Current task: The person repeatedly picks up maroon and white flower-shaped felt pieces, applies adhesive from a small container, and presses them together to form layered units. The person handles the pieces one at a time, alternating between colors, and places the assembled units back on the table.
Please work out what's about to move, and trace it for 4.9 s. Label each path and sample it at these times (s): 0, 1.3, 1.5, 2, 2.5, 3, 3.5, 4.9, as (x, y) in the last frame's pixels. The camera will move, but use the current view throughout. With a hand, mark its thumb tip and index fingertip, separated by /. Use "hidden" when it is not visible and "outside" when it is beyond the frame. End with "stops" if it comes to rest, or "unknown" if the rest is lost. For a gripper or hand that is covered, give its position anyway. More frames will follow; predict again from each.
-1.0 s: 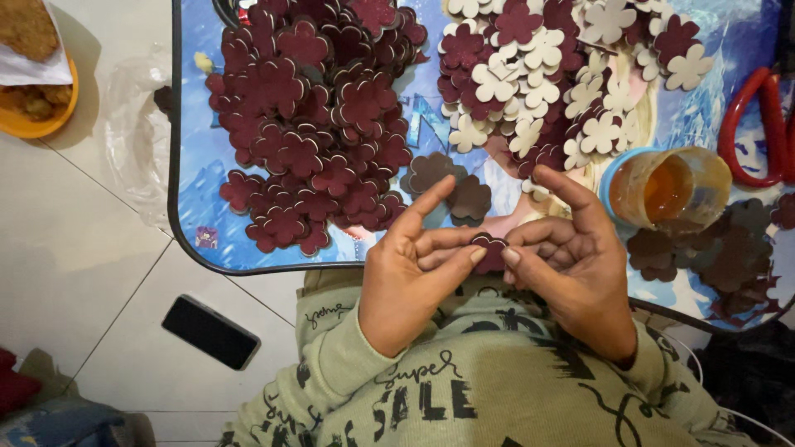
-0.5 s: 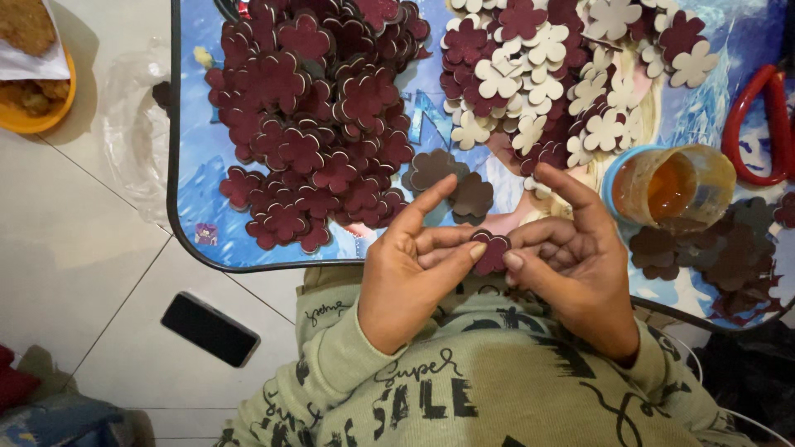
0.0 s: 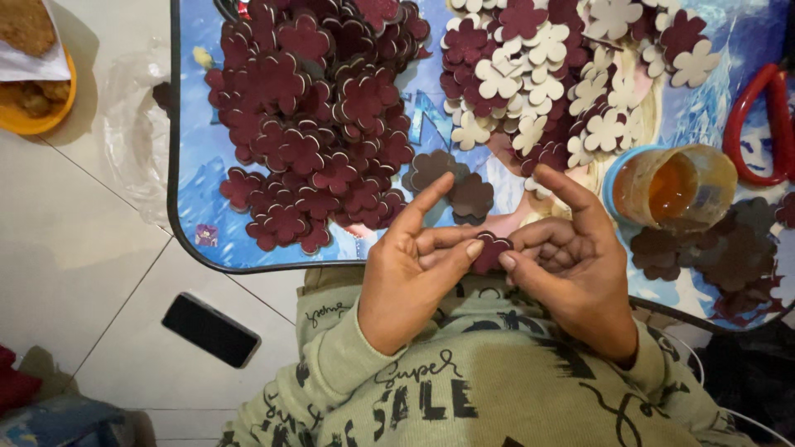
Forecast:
left hand: (473, 248)/(447, 177) (483, 258)/(449, 178) (481, 261)/(449, 182) (487, 262)/(448, 178) (480, 252)/(443, 173) (481, 249)/(443, 169) (483, 251)/(449, 175) (487, 255)/(454, 178)
right hand: (509, 257)/(544, 168) (535, 245)/(560, 166) (512, 253)/(547, 170) (520, 247)/(559, 167) (516, 246)/(554, 165) (513, 239)/(550, 161) (508, 250)/(553, 164) (509, 255)/(557, 164)

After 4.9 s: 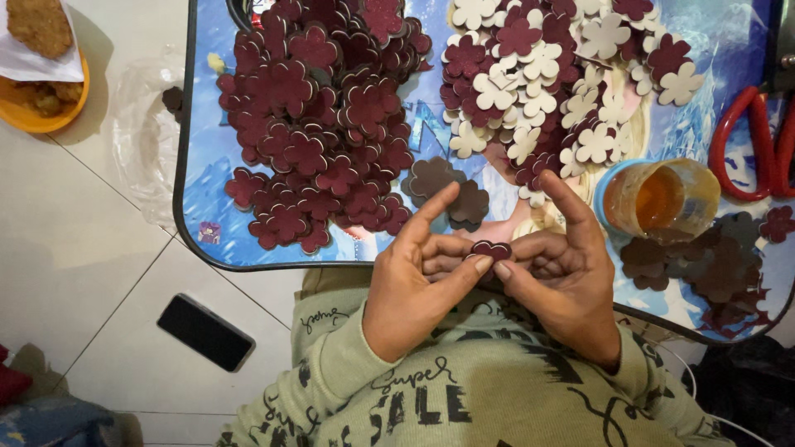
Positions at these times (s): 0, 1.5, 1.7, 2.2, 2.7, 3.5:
layered maroon felt flower: (489, 255) (492, 259) (500, 255) (394, 221) hidden hidden
left hand: (482, 264)/(452, 189) (479, 264)/(447, 188) (489, 264)/(466, 187) (390, 238)/(353, 181) (395, 186)/(384, 162) (485, 198)/(499, 176)
right hand: (504, 266)/(551, 178) (517, 263)/(558, 181) (514, 269)/(561, 183) (531, 267)/(577, 175) (518, 276)/(556, 187) (627, 292)/(670, 262)

